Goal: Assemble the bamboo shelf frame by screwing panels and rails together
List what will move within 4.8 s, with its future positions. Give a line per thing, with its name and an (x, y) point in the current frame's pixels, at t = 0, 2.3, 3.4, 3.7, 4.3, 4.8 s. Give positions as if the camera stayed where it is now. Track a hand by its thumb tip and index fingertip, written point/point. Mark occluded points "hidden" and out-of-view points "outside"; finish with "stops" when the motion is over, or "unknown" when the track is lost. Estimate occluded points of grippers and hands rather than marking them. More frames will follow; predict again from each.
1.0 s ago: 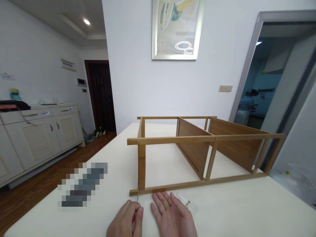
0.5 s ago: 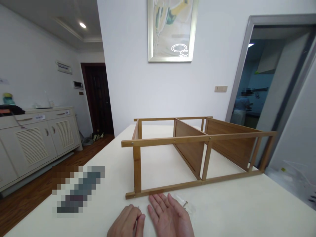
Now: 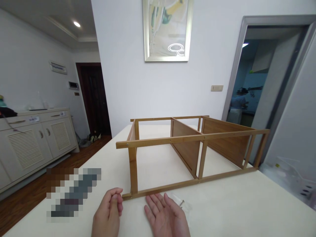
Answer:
bamboo shelf frame: (187, 149) (187, 149) (187, 149) (182, 149) (163, 144) (162, 145)
metal hex key: (121, 194) hidden (219, 196) (219, 196) (211, 195) (209, 198)
left hand: (117, 192)/(121, 194) (201, 198)/(192, 195) (186, 186)/(191, 191) (177, 183)/(181, 188) (155, 171)/(159, 176) (150, 170)/(155, 171)
right hand: (166, 193)/(158, 193) (198, 210)/(194, 203) (218, 195)/(214, 197) (219, 195)/(215, 198) (215, 198)/(210, 201) (217, 204)/(210, 206)

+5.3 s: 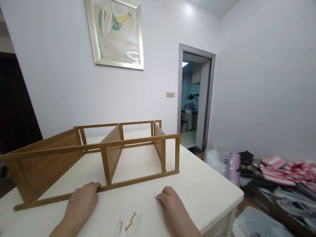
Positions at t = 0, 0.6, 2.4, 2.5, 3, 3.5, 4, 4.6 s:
bamboo shelf frame: (112, 155) (108, 153) (101, 156) (100, 157) (102, 157) (105, 156) stops
left hand: (89, 193)/(99, 186) (93, 187)/(92, 193) (148, 171)/(150, 175) (151, 173)/(154, 176) (152, 181)/(156, 177) (153, 181)/(155, 183) (154, 179)/(154, 183) (161, 188)/(159, 191)
right hand: (163, 198)/(158, 206) (157, 195)/(154, 199) unknown

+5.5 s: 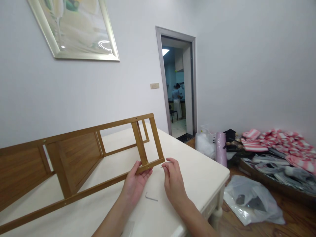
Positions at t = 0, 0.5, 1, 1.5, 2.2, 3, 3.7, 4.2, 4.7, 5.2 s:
bamboo shelf frame: (77, 159) (79, 157) (78, 153) stops
metal screw: (162, 167) (160, 169) (156, 171) hidden hidden hidden (148, 165) (147, 164) (146, 163) (146, 162)
left hand: (141, 161)/(143, 161) (137, 157)/(143, 159) (133, 153)/(140, 151) (137, 154)/(143, 152) (138, 155)/(144, 154) stops
right hand: (167, 166)/(162, 167) (162, 174)/(158, 174) (159, 175)/(154, 167) (154, 165)/(149, 153) (156, 163)/(153, 150) (156, 161)/(153, 151) (153, 169)/(148, 168) (151, 169)/(146, 167) (150, 168)/(145, 166) (150, 166)/(145, 162)

